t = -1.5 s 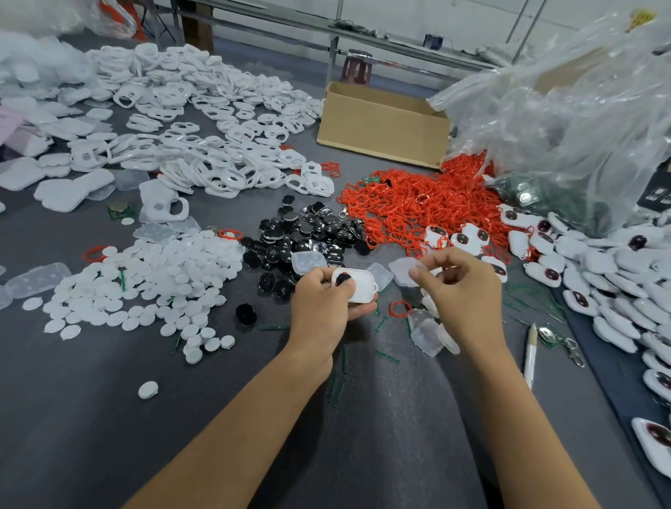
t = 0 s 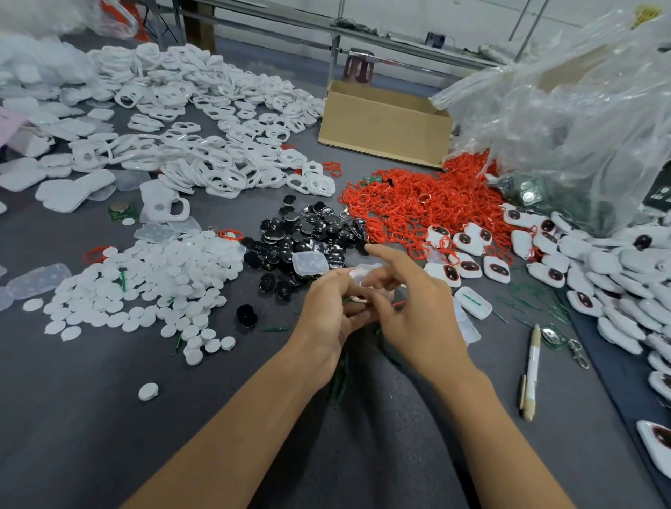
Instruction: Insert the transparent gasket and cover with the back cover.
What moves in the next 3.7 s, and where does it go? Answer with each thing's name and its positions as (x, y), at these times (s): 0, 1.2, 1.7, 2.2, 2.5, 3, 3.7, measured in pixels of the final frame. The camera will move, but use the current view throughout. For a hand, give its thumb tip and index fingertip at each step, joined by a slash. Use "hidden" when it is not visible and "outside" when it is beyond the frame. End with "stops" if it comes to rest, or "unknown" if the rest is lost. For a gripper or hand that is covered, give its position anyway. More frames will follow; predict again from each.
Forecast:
white front shell with black button: (362, 285) (369, 286) (369, 288) (377, 298) (376, 298) (376, 298) (369, 289)
transparent gasket: (367, 275) (414, 266) (413, 272) (375, 289) (375, 293) (376, 293) (369, 286)
left hand: (361, 291)/(378, 277) (359, 276)/(378, 275) (357, 278)/(371, 276) (371, 280)/(393, 282) (372, 280)/(392, 283) (370, 280)/(391, 281) (358, 269)/(373, 275)
right hand: (370, 291)/(365, 246) (431, 253)/(426, 254) (420, 262)/(407, 250) (373, 286)/(378, 277) (372, 288)/(375, 279) (370, 290)/(377, 281) (388, 268)/(382, 256)

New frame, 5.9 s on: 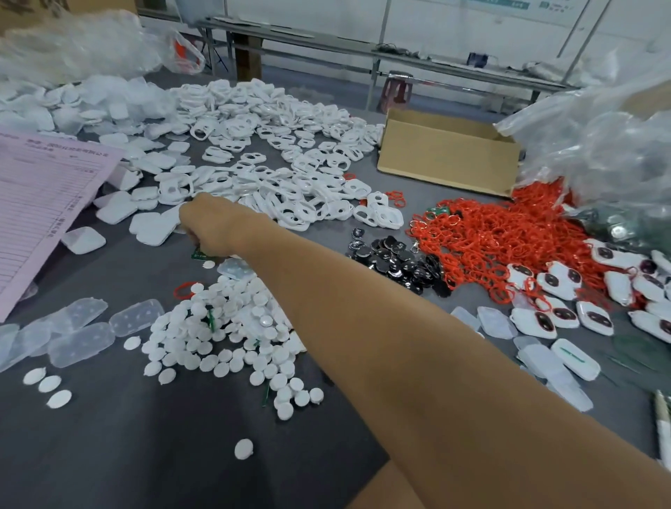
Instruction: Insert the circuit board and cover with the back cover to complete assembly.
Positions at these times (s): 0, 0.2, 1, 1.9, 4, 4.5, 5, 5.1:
green circuit board: (202, 253) (201, 253) (473, 236) (478, 348) hidden hidden (466, 343) (469, 345)
white back cover: hidden hidden (234, 225) (234, 225) (234, 225) (244, 211) (441, 262) (483, 285)
right hand: (206, 227)/(191, 223) (206, 229)/(196, 223) (458, 245)/(440, 241) (465, 340)/(464, 333) (251, 218)/(218, 214) (257, 195)/(248, 191) (458, 259)/(473, 267) (499, 277)/(514, 279)

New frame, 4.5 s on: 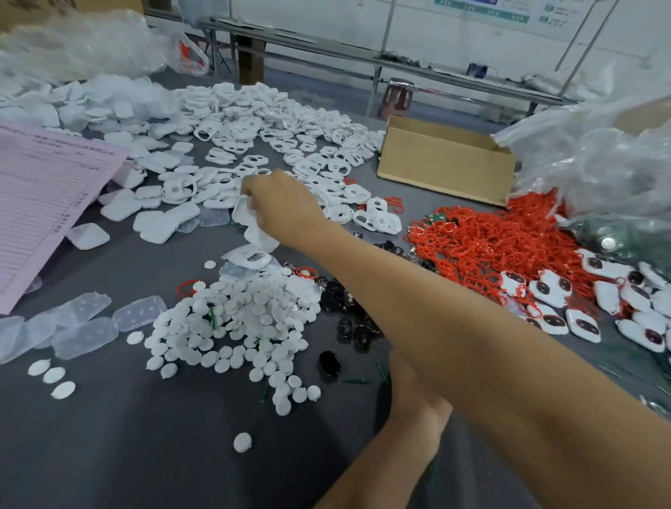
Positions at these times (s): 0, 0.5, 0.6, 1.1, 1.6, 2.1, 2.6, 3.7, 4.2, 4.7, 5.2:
white front shell with black button: hidden (446, 340) (450, 343) (453, 345) (457, 344) (459, 353) (461, 353) (482, 339) (484, 348) (473, 342) (482, 339)
white back cover: (247, 213) (437, 268) (477, 291) (500, 331) (512, 336) (463, 347) (460, 346) (480, 332) (482, 342) (471, 335) (480, 333)
right hand: (260, 197)/(251, 193) (454, 265)/(468, 273) (493, 284)/(506, 285) (496, 351)/(510, 329) (518, 338)/(513, 312) (457, 356)/(456, 322) (462, 343)/(464, 324) (480, 347)/(480, 335) (496, 333)/(506, 354) (476, 339)/(470, 336) (482, 347)/(491, 343)

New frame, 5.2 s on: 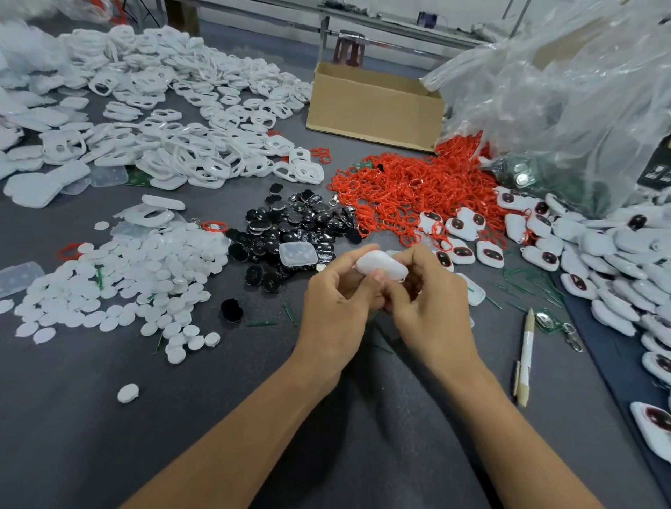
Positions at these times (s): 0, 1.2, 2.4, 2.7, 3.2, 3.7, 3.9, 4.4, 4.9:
white front shell with black button: (382, 270) (363, 286) (358, 269) (355, 280) (362, 279) (544, 253) (623, 241) hidden hidden
white back cover: (382, 264) (361, 285) hidden hidden hidden hidden hidden hidden hidden
left hand: (385, 274)/(384, 248) (306, 231)/(315, 222) (340, 252)/(355, 243) (345, 246)/(365, 243) (347, 245)/(369, 242) (320, 232)/(348, 233) (322, 233)/(346, 235) (333, 249)/(347, 244) (309, 197)/(322, 193)
right hand: (383, 277)/(388, 272) (358, 301)/(353, 276) (360, 280)/(375, 260) (350, 292)/(337, 277) (359, 288)/(347, 275) (543, 261)/(536, 259) (628, 248)/(643, 236) (421, 253)/(403, 240) (392, 283)/(379, 274)

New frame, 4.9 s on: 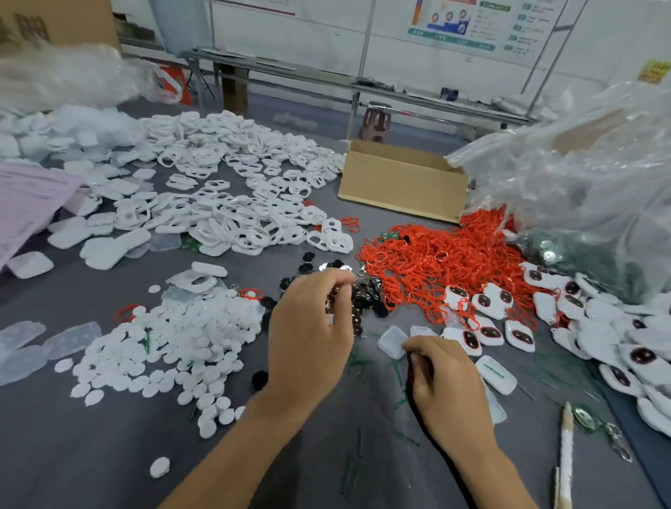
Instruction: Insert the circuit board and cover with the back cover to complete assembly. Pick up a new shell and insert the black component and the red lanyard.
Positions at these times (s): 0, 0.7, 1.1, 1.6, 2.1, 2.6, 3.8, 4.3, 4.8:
white front shell with open holes: hidden hidden (342, 269) (370, 348) (369, 344) (371, 337) (382, 344) (387, 348) (395, 355)
red plastic ring: hidden hidden hidden hidden (412, 315) (402, 350) (405, 354) (410, 352) (399, 344)
left hand: (343, 282)/(355, 278) (264, 247)/(249, 244) (355, 292)/(338, 277) (393, 360)/(402, 345) (388, 349)/(399, 344) (397, 336)/(400, 324) (398, 343)/(404, 349) (400, 344)/(412, 347) (404, 356)/(411, 329)
right hand: (418, 362)/(405, 351) (421, 348)/(412, 340) (422, 316)/(411, 303) (396, 296)/(397, 293) (427, 312)/(426, 314) (403, 351)/(402, 327) (408, 351)/(407, 344) (418, 350)/(419, 352) (416, 341)/(411, 343)

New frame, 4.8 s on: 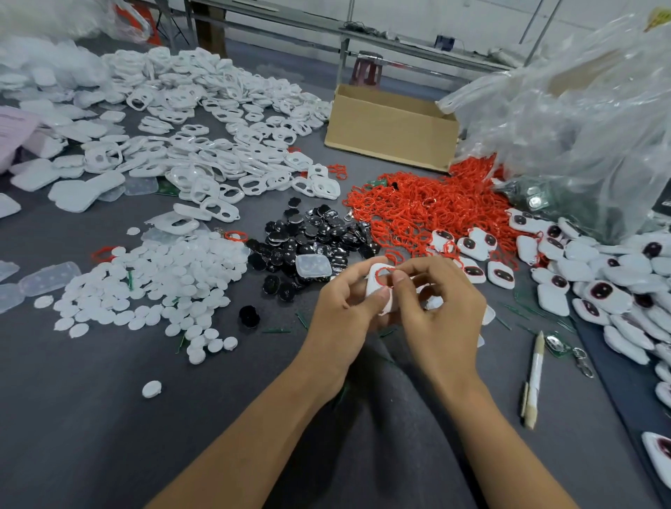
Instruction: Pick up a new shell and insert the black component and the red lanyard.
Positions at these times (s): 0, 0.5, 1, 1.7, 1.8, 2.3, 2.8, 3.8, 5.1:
red plastic ring: (384, 276) (384, 277) (383, 276) (367, 270) (376, 267) (390, 276) (386, 270) hidden (370, 279)
left hand: (389, 288)/(395, 262) (375, 269)/(398, 270) (374, 272)/(392, 269) (362, 266)/(383, 267) (369, 265)/(389, 266) (381, 274)/(399, 268) (384, 272)/(399, 262) (370, 277)/(385, 266) (366, 275)/(382, 269)
right hand: (400, 274)/(395, 275) (400, 274)/(394, 272) (389, 285)/(394, 280) (382, 274)/(371, 260) (385, 271)/(382, 261) (396, 278)/(382, 264) (396, 273)/(394, 261) (383, 279)/(374, 268) (388, 267)/(385, 253)

